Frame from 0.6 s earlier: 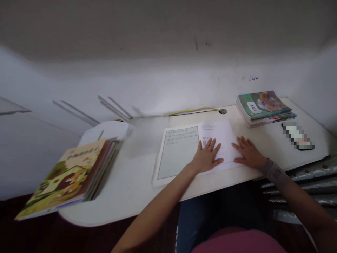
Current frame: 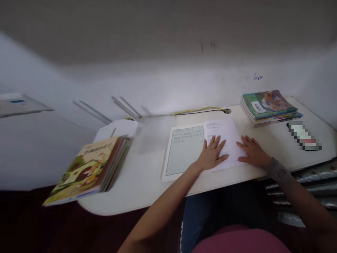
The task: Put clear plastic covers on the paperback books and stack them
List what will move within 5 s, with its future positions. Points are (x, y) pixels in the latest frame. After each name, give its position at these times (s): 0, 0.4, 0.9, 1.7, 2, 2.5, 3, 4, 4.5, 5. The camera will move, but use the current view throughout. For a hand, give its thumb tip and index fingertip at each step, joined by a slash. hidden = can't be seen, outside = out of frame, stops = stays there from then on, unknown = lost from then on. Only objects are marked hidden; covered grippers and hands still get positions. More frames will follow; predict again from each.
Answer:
orange paperback workbook: (203, 148) (204, 148) (204, 148) (208, 147) (209, 147) stops
left hand: (228, 156)/(225, 141) (182, 157)/(174, 147) (176, 165)/(168, 154) (177, 165)/(173, 159) (177, 166)/(174, 159) (178, 166)/(174, 158) (179, 167)/(174, 158) (166, 163)/(170, 160) (170, 163)/(173, 160) (176, 161)/(179, 161)
right hand: (238, 159)/(237, 143) (229, 159)/(228, 146) (209, 175)/(208, 157) (214, 171)/(215, 154) (217, 164)/(216, 154) (218, 165)/(217, 154) (219, 166)/(218, 155) (215, 167)/(212, 157) stops

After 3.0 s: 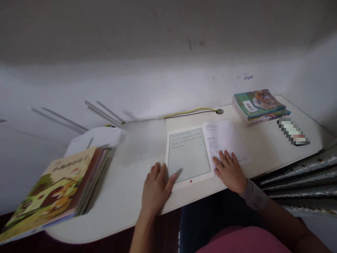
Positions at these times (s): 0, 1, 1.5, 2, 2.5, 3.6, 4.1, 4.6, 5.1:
orange paperback workbook: (206, 151) (207, 152) (206, 151) (206, 151) (205, 151) (212, 151) (216, 149) (214, 149) (212, 151)
clear plastic book cover: (205, 151) (202, 156) (198, 158) (201, 156) (201, 156) (208, 152) (208, 152) stops
left hand: (172, 175)/(166, 165) (157, 173)/(161, 168) (161, 172)/(165, 169) (169, 170)/(171, 169) (226, 160)/(227, 149) (181, 167)/(176, 154) (175, 170)/(178, 161) (176, 170)/(176, 160) (187, 175)/(185, 162)
right hand: (215, 169)/(213, 158) (211, 171)/(207, 161) (210, 172)/(207, 161) (210, 172)/(207, 161) (248, 139)/(231, 140) (184, 176)/(180, 163) (194, 177)/(188, 158) (189, 176)/(185, 157) (183, 160)/(177, 152)

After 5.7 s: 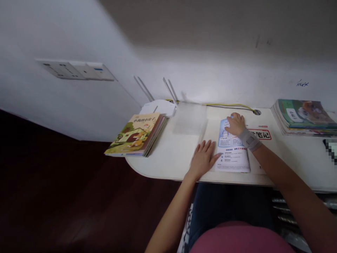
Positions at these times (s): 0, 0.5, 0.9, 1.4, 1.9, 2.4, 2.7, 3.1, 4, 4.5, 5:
left hand: (219, 155)/(214, 143) (219, 156)/(214, 142) (220, 158)/(214, 142) (219, 159)/(215, 143) (215, 155)/(211, 142) (194, 152)/(197, 144) (193, 151)/(196, 144) (193, 152)/(196, 144) (190, 153)/(194, 146) stops
right hand: (227, 127)/(228, 121) (225, 128)/(227, 124) (223, 129)/(226, 124) (224, 125)/(225, 120) (230, 145)/(232, 131) (231, 149)/(231, 137) (228, 148)/(229, 137) (237, 149)/(237, 134) (231, 152)/(230, 137) (227, 153)/(229, 140) (222, 160)/(227, 141)

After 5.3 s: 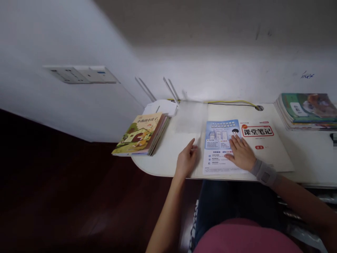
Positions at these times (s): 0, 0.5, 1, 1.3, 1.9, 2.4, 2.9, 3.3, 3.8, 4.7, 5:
orange paperback workbook: (243, 147) (245, 148) (257, 148) (256, 151) (248, 141) (246, 141) stops
clear plastic book cover: (239, 147) (239, 152) (257, 148) (256, 150) (248, 138) (246, 140) stops
left hand: (195, 151)/(194, 140) (197, 142)/(188, 125) (249, 145)/(242, 130) (243, 130)/(236, 125) (230, 118)/(226, 116) (244, 134)/(239, 125) (235, 130)/(231, 122) (222, 126)/(219, 119) (227, 123)/(224, 120) (224, 122)/(221, 120) (246, 128)/(244, 121)
right hand: (224, 158)/(229, 142) (236, 172)/(229, 156) (283, 151)/(277, 149) (287, 150)/(286, 148) (270, 124)/(268, 123) (258, 124)/(258, 118) (246, 133)/(247, 124) (254, 130)/(254, 124) (257, 127)/(256, 122) (259, 122)/(262, 126) (260, 122)/(263, 125)

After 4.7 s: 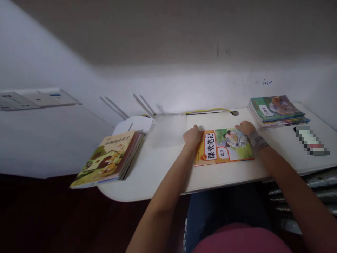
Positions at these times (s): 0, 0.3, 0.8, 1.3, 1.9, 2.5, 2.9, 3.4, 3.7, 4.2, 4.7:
orange paperback workbook: (223, 146) (224, 145) (222, 146) (222, 146) (222, 147) (221, 125) (274, 102) (273, 106) (274, 106) stops
clear plastic book cover: (223, 146) (224, 145) (222, 146) (222, 146) (222, 147) (221, 125) (274, 102) (273, 106) (274, 106) stops
left hand: (202, 130)/(200, 129) (224, 133)/(222, 127) (221, 136)/(220, 128) (204, 132)/(201, 132) (201, 138)/(200, 141) (196, 130)/(192, 130) (254, 105)/(251, 104) (255, 103)/(255, 105) (254, 106)/(252, 105) (241, 121)/(243, 118) (181, 139)/(177, 135)
right hand: (236, 126)/(240, 129) (237, 126)/(240, 128) (224, 137)/(224, 129) (232, 136)/(233, 128) (231, 137)/(232, 128) (237, 126)/(237, 124) (236, 131)/(234, 131) (236, 133)/(233, 132) (236, 134)/(233, 131) (236, 131)/(233, 131) (237, 134)/(233, 132)

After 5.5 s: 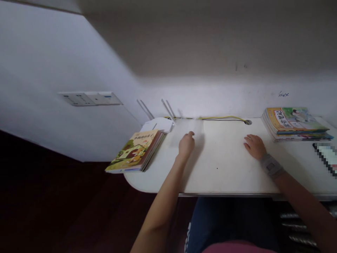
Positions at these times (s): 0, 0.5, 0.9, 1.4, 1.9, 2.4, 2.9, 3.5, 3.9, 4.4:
clear plastic book cover: (186, 131) (227, 138) (231, 155) (229, 154) (229, 154) (229, 154) (229, 154) (229, 154) (227, 154) (226, 154)
yellow picture book with a house on the cover: (133, 150) (133, 150) (133, 150) (133, 150) (148, 141) (166, 129) (230, 149) (243, 156) (251, 148) (243, 149)
left hand: (193, 140)/(196, 136) (211, 151)/(211, 149) (202, 167)/(206, 163) (183, 153)/(181, 145) unknown
right hand: (244, 145)/(242, 140) (253, 152)/(246, 144) (252, 175)/(249, 164) (254, 171)/(252, 159) (254, 171)/(253, 159) (251, 172)/(250, 161) (252, 170)/(250, 161) (254, 155)/(251, 148) (257, 146)/(254, 141) (250, 148)/(247, 138)

